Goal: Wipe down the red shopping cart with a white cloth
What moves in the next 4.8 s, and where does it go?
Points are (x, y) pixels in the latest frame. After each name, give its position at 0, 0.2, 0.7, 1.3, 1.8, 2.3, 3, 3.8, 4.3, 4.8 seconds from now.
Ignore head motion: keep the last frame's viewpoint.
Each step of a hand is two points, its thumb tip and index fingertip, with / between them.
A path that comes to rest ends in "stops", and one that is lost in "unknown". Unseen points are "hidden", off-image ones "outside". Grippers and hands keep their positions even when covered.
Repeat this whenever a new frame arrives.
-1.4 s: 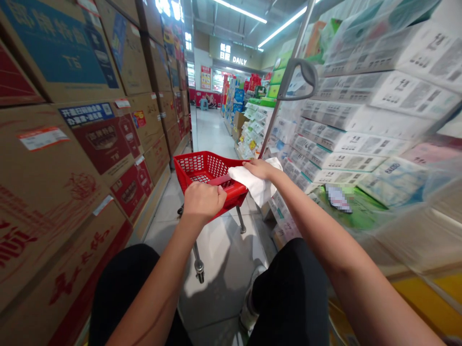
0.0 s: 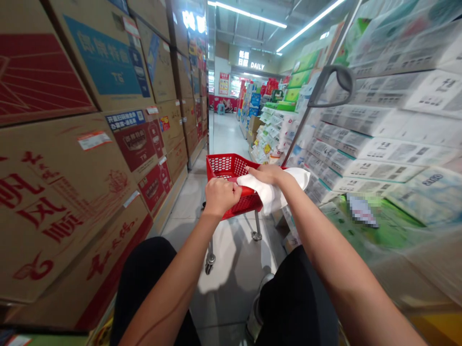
red shopping cart: (235, 184) (232, 184) (236, 185) (236, 185) (238, 183) (237, 185) (237, 186) (241, 188) stops
white cloth: (272, 188) (270, 189) (278, 191) (276, 189) (273, 191) (278, 191) (276, 191) (279, 187) (283, 195) (277, 192)
left hand: (234, 185)/(231, 189) (229, 185)/(227, 189) (229, 184)/(226, 189) (233, 188)/(230, 192) (232, 189)/(230, 195) (230, 189)/(228, 196) (229, 189)/(227, 196) (226, 189)/(224, 196) stops
right hand: (245, 169)/(256, 177) (242, 166)/(251, 178) (266, 168)/(268, 173) (259, 167)/(266, 175) (251, 194)/(243, 183) (263, 176)/(263, 179) (256, 179)/(258, 183) (269, 183)/(271, 175) (262, 173)/(263, 180) (272, 179)/(276, 181)

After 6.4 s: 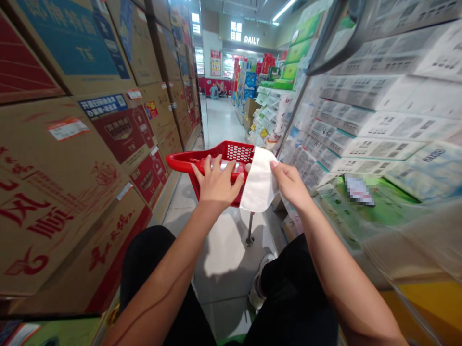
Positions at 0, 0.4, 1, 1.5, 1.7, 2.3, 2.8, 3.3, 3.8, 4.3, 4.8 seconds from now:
red shopping cart: (225, 175) (222, 177) (224, 179) (227, 180) (230, 179) (228, 180) (223, 181) (235, 177) (231, 178) (239, 177) (237, 175)
white cloth: (260, 180) (280, 179) (242, 171) (232, 184) (232, 184) (241, 184) (259, 189) (227, 183) (276, 188) (234, 182) (268, 185)
left hand: (238, 176)/(233, 163) (201, 160)/(204, 161) (213, 174)/(203, 178) (211, 174)/(202, 177) (209, 174)/(199, 177) (198, 168)/(187, 172) (183, 168)/(172, 171) (206, 167)/(192, 172) (199, 165)/(186, 170) (219, 168)/(204, 171) (210, 165)/(196, 169)
right hand: (272, 162)/(269, 177) (307, 165)/(298, 160) (244, 163)/(241, 172) (231, 177)/(229, 184) (231, 178)/(229, 184) (240, 182)/(238, 185) (258, 188)/(258, 191) (226, 177)/(224, 182) (275, 181)/(272, 186) (234, 177)/(232, 180) (263, 180)/(261, 184)

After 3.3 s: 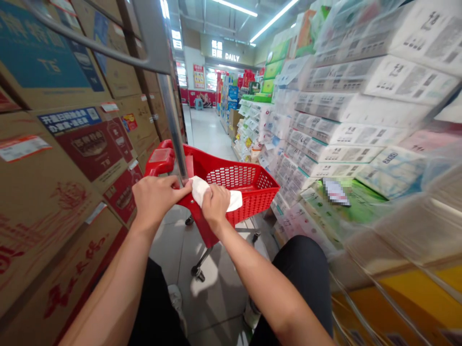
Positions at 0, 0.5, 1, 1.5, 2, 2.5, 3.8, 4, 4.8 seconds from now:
red shopping cart: (220, 189) (216, 191) (224, 189) (222, 187) (220, 186) (220, 189) (214, 190) (210, 193) (224, 188)
white cloth: (212, 195) (262, 196) (220, 193) (254, 193) (250, 194) (240, 196) (204, 197) (234, 201) (237, 196)
left hand: (189, 182)/(174, 187) (182, 180)/(168, 186) (203, 181)/(188, 186) (193, 178)/(179, 184) (198, 181)/(185, 186) (195, 180)/(181, 186) (179, 182)/(167, 189) (174, 182)/(162, 189) (195, 179)/(182, 184)
right hand: (212, 189)/(210, 195) (261, 189)/(258, 195) (219, 188)/(218, 192) (249, 189)/(247, 193) (248, 189)/(249, 194) (237, 191)/(235, 195) (196, 193)/(197, 197) (232, 199)/(233, 200) (236, 192)/(236, 196)

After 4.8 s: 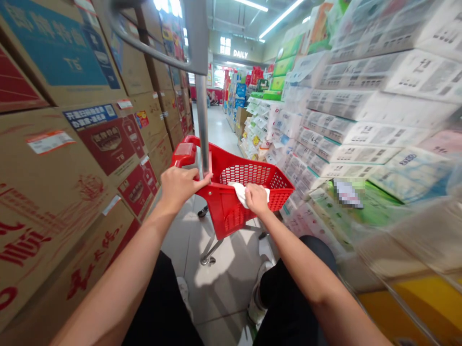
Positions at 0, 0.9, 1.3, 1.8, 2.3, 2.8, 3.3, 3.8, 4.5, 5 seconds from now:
red shopping cart: (235, 185) (232, 186) (228, 189) (233, 183) (236, 185) (230, 187) (228, 186) (226, 188) (239, 187) (217, 190)
white cloth: (246, 194) (248, 195) (274, 198) (242, 191) (257, 195) (271, 200) (224, 192) (277, 199) (272, 196) (230, 219)
left hand: (207, 176)/(194, 180) (208, 176)/(195, 181) (194, 171)/(184, 176) (209, 173)/(197, 177) (213, 172)/(201, 177) (192, 171)/(181, 177) (204, 177)/(191, 182) (196, 173)/(184, 178) (214, 174)/(202, 178) (190, 177)/(160, 161)
right hand: (246, 190)/(245, 195) (248, 189)/(248, 195) (277, 194)/(275, 198) (243, 187)/(242, 192) (254, 188)/(251, 191) (269, 195)/(270, 200) (223, 185)/(221, 189) (282, 194)/(280, 199) (273, 190)/(272, 196) (233, 228)/(234, 221)

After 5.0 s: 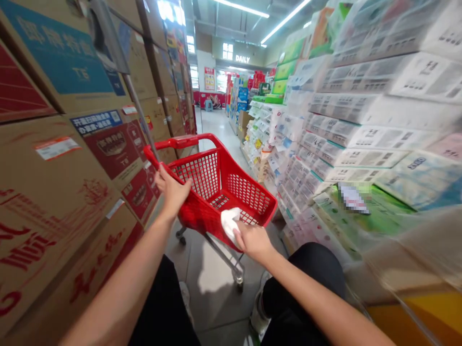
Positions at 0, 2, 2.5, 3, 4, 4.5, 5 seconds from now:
red shopping cart: (219, 194) hidden (215, 203) (221, 202) (221, 202) (219, 202) (227, 210)
white cloth: (232, 224) (234, 241) (227, 243) (220, 246) (212, 250) (231, 248) (255, 209)
right hand: (235, 233)/(237, 226) (232, 249)/(234, 249) (225, 251)/(231, 248) (212, 255)/(217, 252) (198, 259)/(204, 253) (232, 257)/(237, 250) (257, 201)/(259, 204)

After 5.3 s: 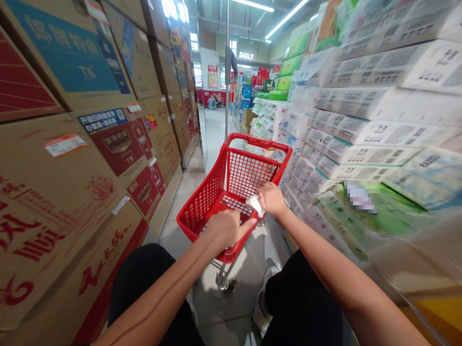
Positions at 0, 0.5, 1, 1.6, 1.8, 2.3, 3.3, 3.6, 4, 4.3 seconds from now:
red shopping cart: (231, 200) (232, 196) (233, 197) (241, 193) (240, 193) (246, 189) (232, 189) (235, 189) (239, 187) (235, 189)
white cloth: (256, 204) (230, 215) (267, 199) (230, 213) (277, 195) (217, 218) (240, 205) (259, 193) (212, 218) (271, 190)
left hand: (249, 222)/(238, 217) (200, 225)/(191, 229) (198, 228)/(185, 228) (207, 222)/(194, 225) (209, 222)/(194, 224) (213, 217)/(209, 222) (208, 221)/(194, 225) (212, 219)/(198, 222) (206, 216)/(200, 222) (209, 222)/(195, 225)
right hand: (257, 196)/(260, 199) (228, 210)/(235, 209) (269, 189)/(270, 190) (224, 210)/(231, 211) (270, 188)/(274, 192) (208, 218)/(213, 217) (237, 200)/(241, 202) (254, 187)/(256, 192) (208, 216)/(213, 215) (266, 186)/(268, 188)

